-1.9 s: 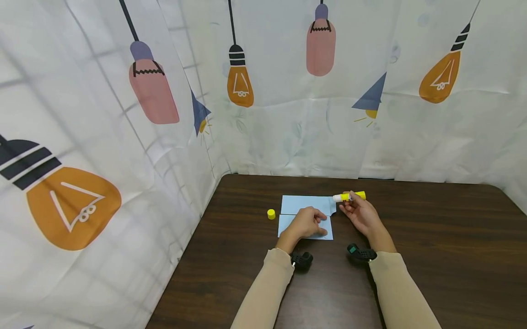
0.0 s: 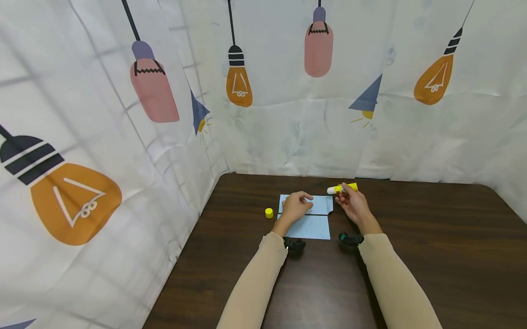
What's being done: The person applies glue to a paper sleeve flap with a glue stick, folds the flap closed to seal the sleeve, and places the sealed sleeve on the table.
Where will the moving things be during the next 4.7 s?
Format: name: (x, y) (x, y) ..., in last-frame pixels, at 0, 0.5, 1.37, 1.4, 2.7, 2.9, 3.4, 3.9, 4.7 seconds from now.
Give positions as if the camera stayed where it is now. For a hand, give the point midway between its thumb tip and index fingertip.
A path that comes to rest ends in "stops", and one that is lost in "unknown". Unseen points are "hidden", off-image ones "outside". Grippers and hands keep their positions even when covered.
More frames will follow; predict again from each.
yellow glue stick: (343, 188) (339, 189) (336, 191) (336, 191) (334, 193) stops
right hand: (336, 185) (332, 186) (327, 189) (327, 189) (326, 191) stops

